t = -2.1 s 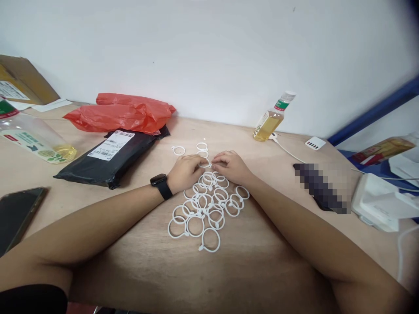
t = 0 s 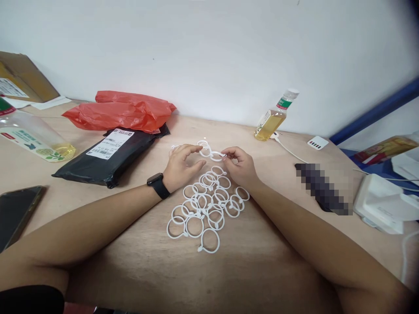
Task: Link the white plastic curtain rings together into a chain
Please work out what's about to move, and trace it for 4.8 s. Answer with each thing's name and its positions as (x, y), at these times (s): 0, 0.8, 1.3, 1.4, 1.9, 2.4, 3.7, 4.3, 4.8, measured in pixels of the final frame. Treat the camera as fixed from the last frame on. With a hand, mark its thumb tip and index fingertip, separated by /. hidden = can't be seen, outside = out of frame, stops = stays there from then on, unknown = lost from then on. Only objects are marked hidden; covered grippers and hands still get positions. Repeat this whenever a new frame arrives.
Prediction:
white plastic curtain ring: (216, 157) (212, 161) (210, 165) (208, 166) (210, 172) (210, 171) hidden hidden hidden
white plastic curtain ring: (206, 152) (191, 148) hidden hidden hidden hidden (197, 152) (211, 168) (211, 168)
left hand: (204, 161)/(203, 150) (205, 165)/(204, 154) (204, 162)/(203, 152) (207, 164)/(208, 157) (209, 168)/(210, 167) (210, 168)/(209, 168) (203, 166)/(203, 162) (208, 171)/(211, 168) (210, 171)/(211, 170)
right hand: (224, 158)/(221, 154) (217, 162)/(214, 158) (215, 165)/(211, 161) (214, 166)/(210, 162) (211, 169)/(209, 166) (211, 168)/(210, 166) (222, 161)/(218, 160) (210, 173)/(211, 168) (212, 172)/(209, 172)

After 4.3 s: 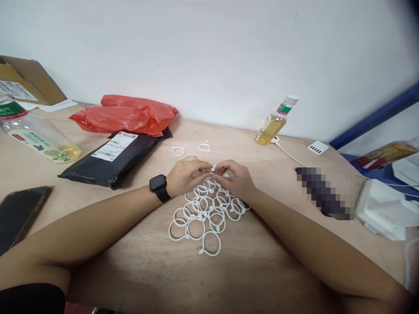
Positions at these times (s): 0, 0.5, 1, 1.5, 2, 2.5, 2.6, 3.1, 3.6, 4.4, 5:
white plastic curtain ring: (179, 151) (179, 151) (179, 151) (179, 151) (179, 151) (180, 151) (181, 151) (196, 153) (202, 165) (209, 176) hidden
left hand: (210, 174)/(212, 171) (212, 174)/(212, 173) (211, 169)/(210, 170) (206, 167)/(203, 163) (205, 168)/(199, 158) (203, 168)/(195, 159) (203, 169)/(195, 161) (205, 169)/(202, 158) (202, 165)/(206, 162) (210, 173)/(209, 174) (207, 169)/(207, 171)
right hand: (212, 176)/(212, 171) (214, 175)/(211, 175) (217, 168)/(213, 169) (224, 162)/(222, 169) (223, 162)/(222, 170) (222, 164)/(221, 171) (222, 164)/(221, 171) (222, 164)/(221, 172) (220, 165)/(219, 169) (213, 173)/(210, 173) (215, 156)/(215, 151)

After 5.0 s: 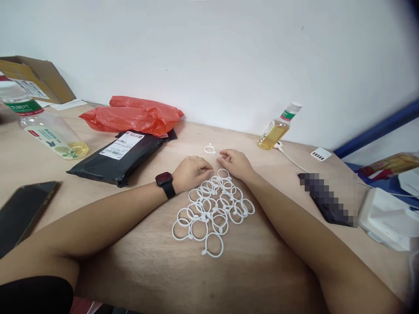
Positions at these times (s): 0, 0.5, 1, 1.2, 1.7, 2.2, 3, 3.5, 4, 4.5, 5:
white plastic curtain ring: (209, 149) (212, 154) (208, 166) (207, 167) (208, 169) (209, 167) (209, 169) hidden hidden hidden hidden
white plastic curtain ring: (214, 244) (214, 244) (214, 244) (214, 244) (214, 244) (214, 244) (216, 234) hidden hidden hidden hidden
white plastic curtain ring: (181, 229) (181, 229) (181, 229) (181, 229) (181, 229) (181, 229) (181, 229) (181, 229) (179, 231) (178, 242) hidden
pile of white curtain rings: (216, 200) (216, 200) (216, 200) (216, 200) (216, 200) (216, 200) (217, 191) (220, 176) (227, 174) (226, 171) (224, 171)
left hand: (212, 171)/(211, 173) (207, 164)/(212, 158) (208, 163)/(208, 163) (207, 163)/(207, 164) (209, 165)/(208, 167) (207, 162)/(207, 165) (206, 156)/(208, 160) (217, 192)/(222, 162) (211, 256)/(235, 209) (207, 234)/(227, 196) (215, 191)/(217, 174)
right hand: (219, 159)/(219, 153) (219, 156)/(217, 154) (210, 163)/(208, 161) (209, 163)/(208, 160) (209, 164)/(211, 165) (210, 161)/(211, 162) (210, 226)/(194, 190) (215, 182)/(211, 167) (216, 177)/(214, 165) (217, 175)/(213, 163) (219, 170)/(214, 162)

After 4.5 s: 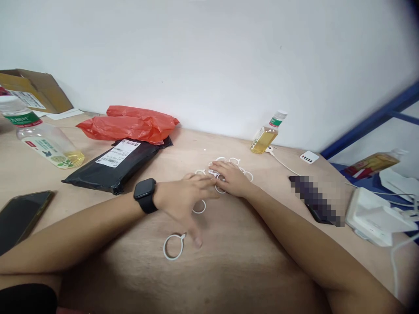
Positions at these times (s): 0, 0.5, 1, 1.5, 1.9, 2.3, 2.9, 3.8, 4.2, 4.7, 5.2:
pile of white curtain rings: (219, 175) (218, 176) (221, 175) (210, 167) (210, 166) (212, 165) stops
white plastic curtain ring: hidden hidden hidden (216, 191) (216, 191) (216, 191) (216, 191) (217, 190) (216, 189) (215, 190) (204, 200)
left hand: (202, 238)/(221, 200) (209, 196)/(212, 179) (209, 195)/(203, 165) (206, 171)/(198, 150) (210, 179)/(203, 157) (208, 182)/(204, 165) (208, 181)/(205, 166) (209, 182)/(210, 178) (208, 184)/(212, 180) (205, 184)/(208, 183) (201, 170)/(202, 172)
right hand: (211, 179)/(208, 168) (214, 175)/(209, 167) (240, 196)/(231, 160) (219, 167)/(221, 150) (216, 173)/(217, 157) (222, 169)/(222, 161) (221, 172)/(221, 161) (216, 185)/(213, 186) (212, 184)/(214, 188) (209, 187)/(213, 192) (203, 209)/(207, 206)

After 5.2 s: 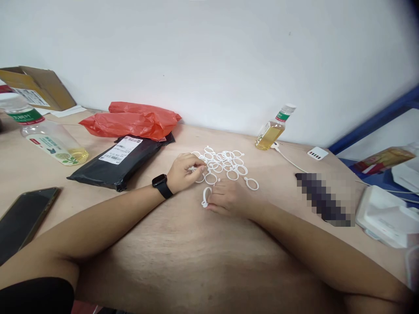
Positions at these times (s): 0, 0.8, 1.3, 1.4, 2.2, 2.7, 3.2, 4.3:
white plastic curtain ring: (211, 179) (219, 184) (213, 183) (212, 183) (207, 179) (198, 201) stops
white plastic curtain ring: (252, 184) (252, 184) (252, 184) (252, 184) (253, 183) (230, 180) (209, 183) (207, 195)
left hand: (205, 167)/(206, 169) (214, 181)/(216, 178) (210, 179)/(216, 178) (208, 179)/(215, 179) (205, 180)/(212, 184) (213, 184)/(218, 181) (209, 180)/(216, 178) (205, 187)/(214, 190)
right hand: (206, 207)/(211, 204) (220, 178)/(218, 180) (216, 182)/(213, 184) (215, 182)/(212, 185) (250, 177)/(251, 178) (232, 175)/(230, 176) (226, 171)/(226, 174) (239, 171)/(237, 170)

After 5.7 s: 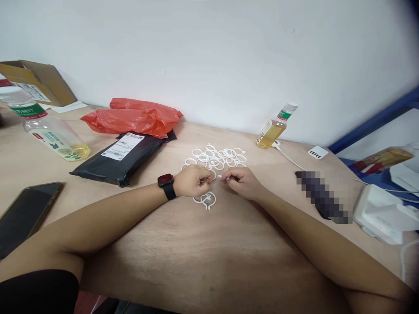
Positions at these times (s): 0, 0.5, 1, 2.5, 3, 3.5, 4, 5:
white plastic curtain ring: (223, 179) (220, 178) (232, 187) (230, 205) stops
white plastic curtain ring: hidden hidden hidden (232, 168) (227, 174) (233, 178) stops
left hand: (203, 184)/(209, 185) (203, 179)/(209, 182) (209, 182)/(217, 183) (214, 174)/(213, 172) (208, 174)/(208, 173) (202, 166)/(212, 159) (200, 168)/(212, 164) (205, 169)/(214, 168)
right hand: (230, 181)/(221, 183) (230, 182)/(220, 184) (232, 181)/(226, 183) (232, 165)/(228, 165) (230, 172)/(226, 168) (234, 176)/(228, 175) (231, 175)/(226, 172) (237, 175)/(226, 176)

